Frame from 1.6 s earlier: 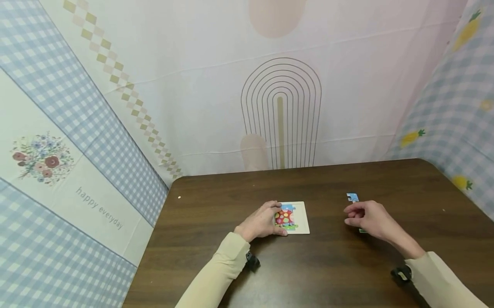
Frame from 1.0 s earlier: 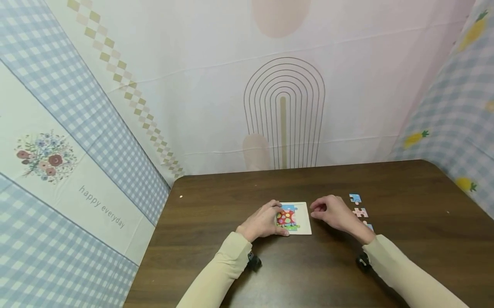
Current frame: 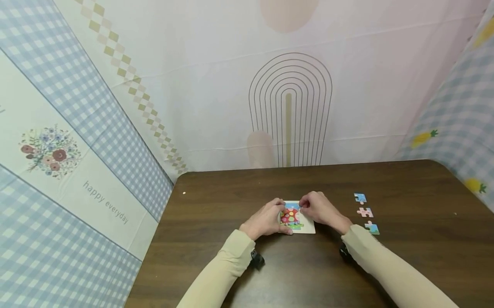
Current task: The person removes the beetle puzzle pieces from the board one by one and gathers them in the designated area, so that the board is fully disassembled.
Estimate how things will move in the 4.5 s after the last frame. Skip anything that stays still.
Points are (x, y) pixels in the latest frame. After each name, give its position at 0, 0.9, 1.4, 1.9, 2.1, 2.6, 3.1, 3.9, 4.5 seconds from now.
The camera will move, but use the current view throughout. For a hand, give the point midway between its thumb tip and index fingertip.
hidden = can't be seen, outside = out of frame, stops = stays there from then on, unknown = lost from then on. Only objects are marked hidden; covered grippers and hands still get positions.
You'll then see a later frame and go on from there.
blue sky edge puzzle piece: (293, 205) (293, 205) (293, 204) (303, 202) (309, 201) (324, 199) (336, 200) (342, 196) (342, 197)
right hand: (301, 209) (302, 207) (301, 205) (309, 204) (316, 203) (331, 201) (343, 201) (350, 198) (350, 198)

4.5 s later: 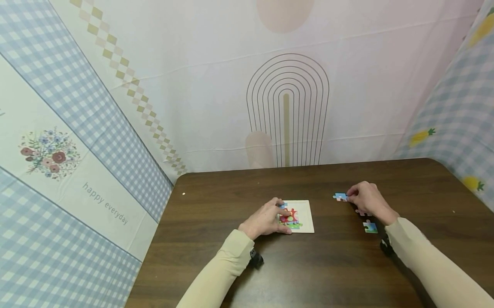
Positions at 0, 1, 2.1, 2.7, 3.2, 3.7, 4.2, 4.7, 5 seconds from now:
red and yellow beetle puzzle piece: (293, 215) (293, 215) (293, 215) (292, 214) (294, 213) (294, 211) (300, 209) (314, 209) (322, 210)
right hand: (349, 197) (321, 201) (295, 215) (296, 214) (297, 215) (297, 213) (302, 212) (316, 212) (325, 213)

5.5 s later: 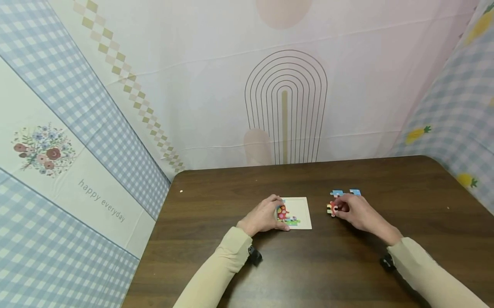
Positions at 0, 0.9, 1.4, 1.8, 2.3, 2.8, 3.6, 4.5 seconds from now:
red and yellow beetle puzzle piece: (333, 208) (341, 206) (341, 206) (341, 207) (348, 209) (355, 212) stops
green grass edge puzzle piece: (293, 222) (293, 222) (293, 222) (293, 222) (293, 222) (293, 222) (303, 230) (306, 224)
left hand: (289, 217) (288, 218) (288, 217) (288, 217) (298, 222) (299, 222) (299, 222) (296, 215)
right hand: (335, 211) (343, 208) (344, 209) (342, 208) (333, 216) (311, 223) (306, 228) (306, 224)

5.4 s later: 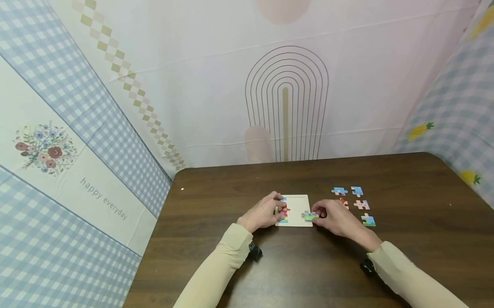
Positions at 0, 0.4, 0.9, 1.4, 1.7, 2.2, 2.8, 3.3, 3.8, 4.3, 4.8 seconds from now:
green grass edge puzzle piece: (310, 216) (320, 216) (333, 217) (341, 217) (344, 219) (346, 219) hidden hidden (348, 216) stops
right hand: (313, 217) (325, 218) (337, 219) (346, 219) (349, 220) (350, 220) (335, 214) (306, 207) (292, 209) (291, 209) (290, 205)

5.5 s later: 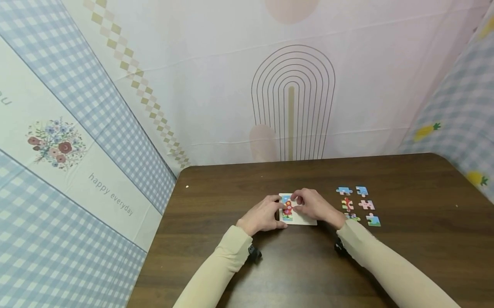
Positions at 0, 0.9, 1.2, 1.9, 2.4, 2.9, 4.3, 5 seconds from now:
blue corner puzzle piece with red patch: (286, 199) (285, 199) (285, 199) (285, 198) (291, 198) (307, 197) (325, 190) (326, 190)
right hand: (294, 205) (293, 205) (292, 203) (292, 199) (298, 197) (312, 197) (330, 189) (330, 189)

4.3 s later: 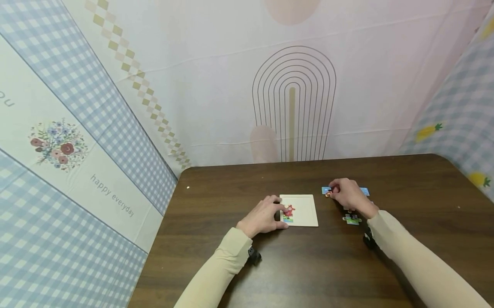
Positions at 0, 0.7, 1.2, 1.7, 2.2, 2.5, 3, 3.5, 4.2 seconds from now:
right hand: (331, 190) (331, 189) (317, 193) (300, 204) (294, 207) stops

